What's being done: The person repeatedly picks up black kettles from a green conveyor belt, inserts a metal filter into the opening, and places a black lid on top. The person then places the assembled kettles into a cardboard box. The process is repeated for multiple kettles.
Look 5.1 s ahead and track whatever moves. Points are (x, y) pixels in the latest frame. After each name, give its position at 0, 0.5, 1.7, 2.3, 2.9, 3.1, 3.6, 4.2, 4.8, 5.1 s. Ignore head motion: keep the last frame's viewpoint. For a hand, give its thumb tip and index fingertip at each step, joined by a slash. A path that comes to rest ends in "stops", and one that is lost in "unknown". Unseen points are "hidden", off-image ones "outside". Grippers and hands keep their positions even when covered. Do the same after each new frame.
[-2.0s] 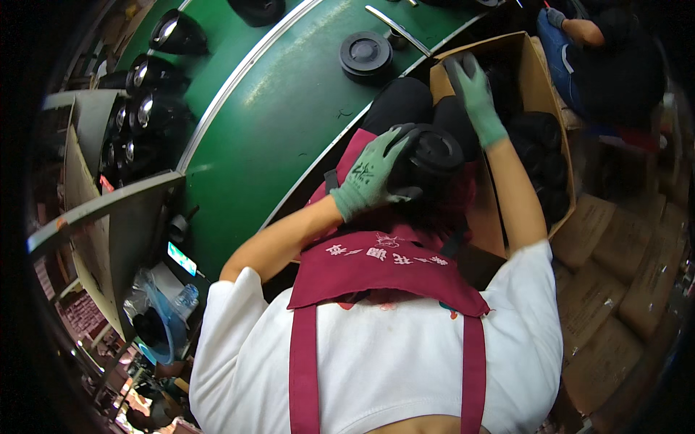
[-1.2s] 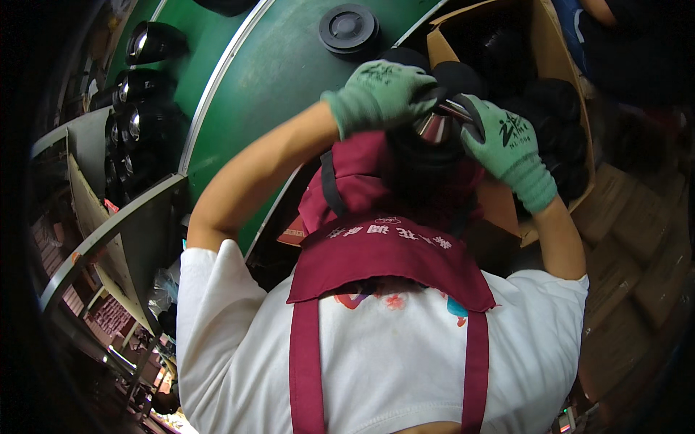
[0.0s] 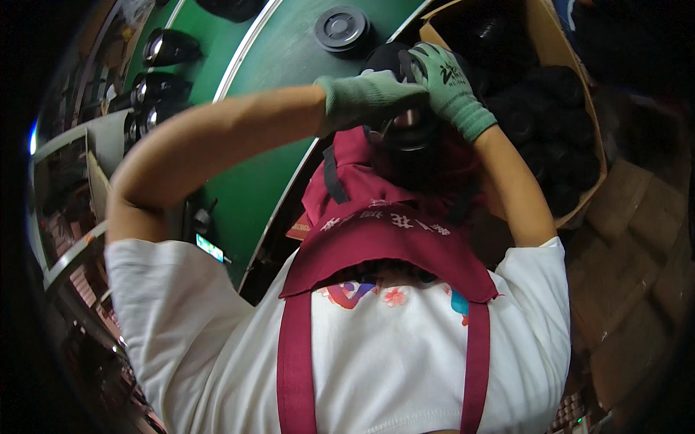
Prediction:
glossy black kettle: (408, 161) (407, 159) (277, 49) (234, 4) (240, 7) stops
glossy black kettle: (170, 49) (170, 49) (170, 49) (168, 43) (193, 94) (228, 151) (330, 167) (312, 176) (296, 151) (296, 154)
metal T-handle wrench: (409, 98) (402, 100) outside stops
round black cap: (341, 28) (341, 28) (341, 28) (341, 28) (341, 28) (341, 28) (341, 28) (341, 28) (291, 60) (326, 121)
left hand: (425, 107)/(405, 97) (409, 122)/(402, 90) (219, 67)/(260, 57) (188, 41)/(166, 44) (187, 133)/(182, 125) (204, 166)/(201, 137) (288, 181)/(282, 137) (290, 190)/(295, 163) (281, 187)/(285, 160) (286, 172)/(294, 146)
right hand: (404, 67)/(405, 54) (418, 87)/(426, 79) (311, 57)/(299, 24) (229, 15)/(241, 1) (254, 105)/(210, 76) (293, 173)/(251, 161) (394, 137)/(388, 116) (356, 123)/(351, 106) (316, 83)/(311, 30) (334, 163)/(340, 79)

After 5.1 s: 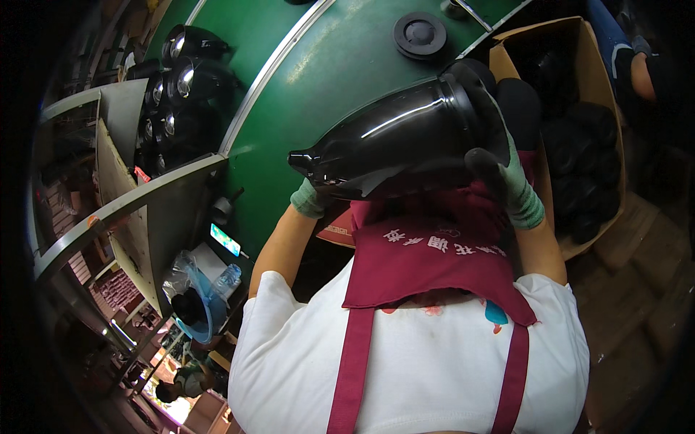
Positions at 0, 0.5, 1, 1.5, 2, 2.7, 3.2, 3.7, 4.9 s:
glossy black kettle: (389, 141) (431, 159) (426, 163) (419, 162) (445, 182) (442, 157) (454, 182) (493, 195) (482, 181)
round black cap: (465, 112) (497, 121) (500, 151) (496, 145) (520, 160) (516, 139) hidden hidden (485, 144)
left hand: (352, 161)/(361, 136) (342, 149)/(342, 118) (394, 179)/(402, 144) (357, 147)/(369, 117) (370, 155)/(373, 113) (350, 138)/(356, 112) (435, 175)/(443, 98) (484, 244)/(480, 198) (473, 192)/(474, 129)
right hand: (457, 156)/(460, 74) (488, 130)/(470, 75) (477, 192)/(486, 104) (500, 124)/(490, 87) (515, 134)/(484, 90) (520, 133)/(507, 85) (461, 183)/(472, 141) (497, 176)/(504, 139) (476, 24)/(493, 6)

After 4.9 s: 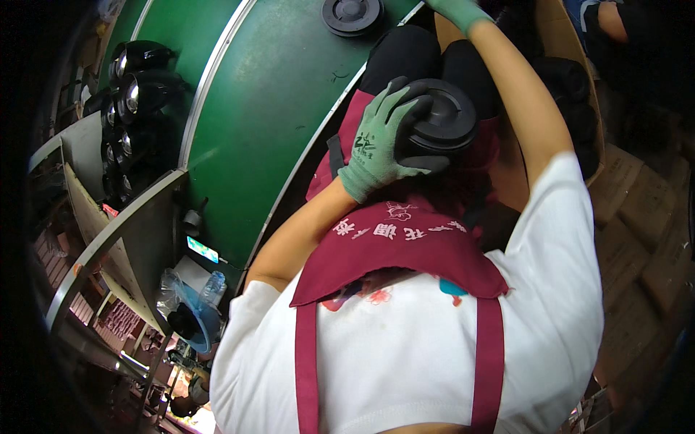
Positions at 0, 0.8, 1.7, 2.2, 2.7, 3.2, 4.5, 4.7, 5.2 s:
glossy black kettle: (432, 157) (445, 154) (463, 170) (451, 163) (429, 122) (440, 163) (410, 164) (412, 169) (403, 183)
metal T-handle wrench: hidden (460, 85) (495, 126) (468, 109) (455, 108) (444, 116) (397, 109) (392, 109) (400, 123)
round black cap: (439, 113) (447, 126) (442, 137) (439, 144) (426, 119) (429, 134) (389, 135) (393, 145) (392, 149)
left hand: (433, 165)/(424, 98) (456, 95)/(435, 76) (473, 129)/(459, 106) (448, 111)/(438, 92) (503, 65)/(505, 56) (466, 37)/outside (395, 120)/(386, 92) (384, 118)/(387, 90) (388, 111)/(408, 98)
right hand: outside (472, 91)/(455, 58) (495, 79)/(474, 66) (480, 129)/(467, 129) (420, 126)/(415, 142) (463, 93)/(461, 49) (366, 64)/(359, 57) (388, 67)/(393, 55) (417, 123)/(439, 115)

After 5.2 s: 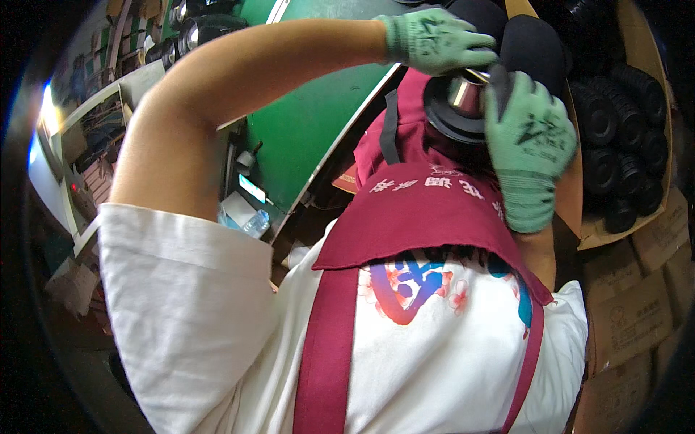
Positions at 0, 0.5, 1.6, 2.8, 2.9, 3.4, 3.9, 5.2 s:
glossy black kettle: (462, 146) (483, 127) outside outside stops
glossy black kettle: (210, 37) (210, 37) (210, 37) (368, 114) (366, 120) (366, 117) (331, 82) (371, 100)
metal T-handle wrench: (469, 82) hidden outside stops
round black cap: (458, 111) (495, 85) hidden hidden hidden hidden hidden hidden
round black cap: outside outside outside outside outside outside outside (459, 102)
left hand: (459, 70)/(482, 59) (470, 88)/(467, 10) outside (325, 139)/(307, 89) (320, 138)/(311, 90) (329, 118)/(340, 103) (326, 50)/(333, 32) (317, 121)/(332, 92)
right hand: (488, 86)/(514, 82) outside outside (452, 93)/(451, 61) (464, 85)/(451, 64) (407, 32)/(409, 42) outside (456, 104)/(445, 3)

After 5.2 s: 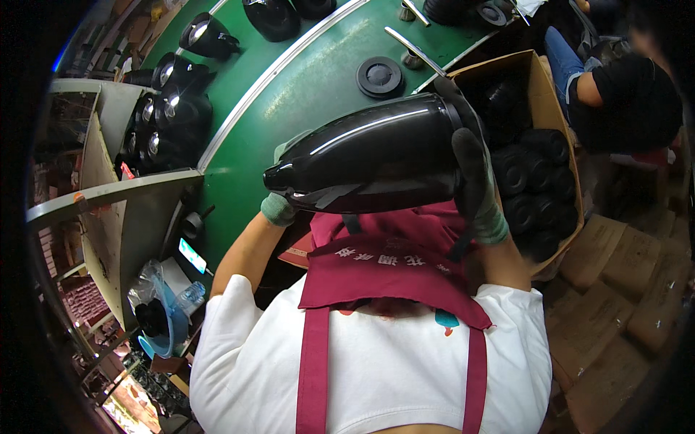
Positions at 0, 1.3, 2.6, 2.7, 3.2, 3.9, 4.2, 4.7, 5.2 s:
glossy black kettle: (369, 155) (370, 163) (376, 158) (384, 151) (373, 139) (415, 159) (417, 198) (420, 174) (432, 173)
metal T-handle wrench: (415, 54) (415, 54) (415, 54) (415, 54) (415, 54) (415, 54) (415, 54) (409, 59) (444, 139)
round black cap: (454, 141) (466, 156) (463, 158) (484, 144) (453, 152) (452, 144) (435, 168) (427, 156) (435, 168)
left hand: (307, 174)/(323, 152) (327, 159)/(332, 136) (340, 155)/(348, 128) (337, 149)/(346, 116) (332, 109)/(344, 104) (397, 158)/(402, 146) (404, 168)/(406, 142) (394, 157)/(397, 134) (443, 139)/(434, 131)
right hand: (456, 139)/(443, 91) (454, 143)/(446, 121) (433, 174)/(459, 139) (455, 157)/(476, 124) (440, 187)/(446, 132) (490, 168)/(473, 145) (466, 178)/(451, 177) (417, 69)/(425, 56) (470, 153)/(459, 131)

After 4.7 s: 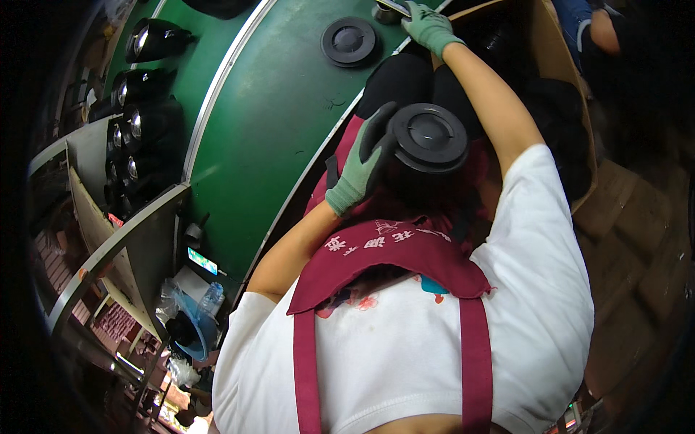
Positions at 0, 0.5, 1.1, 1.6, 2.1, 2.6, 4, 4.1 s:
glossy black kettle: (421, 179) (436, 175) (439, 182) (409, 163) (404, 182) (248, 53) (170, 8) (170, 8)
glossy black kettle: (157, 40) (157, 40) (157, 40) (157, 40) (157, 40) (157, 40) (273, 148) (298, 157)
metal T-handle wrench: (391, 9) (448, 117) (436, 122) (420, 120) (387, 3) (362, 8) stops
round black cap: (428, 136) (439, 150) (428, 154) (400, 146) (425, 148) hidden hidden hidden
left hand: (389, 139)/(389, 107) (447, 115)/(434, 102) (426, 123)/(416, 104) (449, 81)/(465, 63) (404, 198)/(413, 142) (234, 66)/(267, 60) (244, 209)/(227, 157) (274, 207)/(257, 158)
right hand: (402, 18)/(411, 2) (480, 125)/(464, 98) (496, 72)/(465, 73) (385, 196)/(386, 156) (399, 24)/(406, 1) (317, 60)/(310, 27) (345, 147)/(342, 104) (363, 147)/(360, 112)

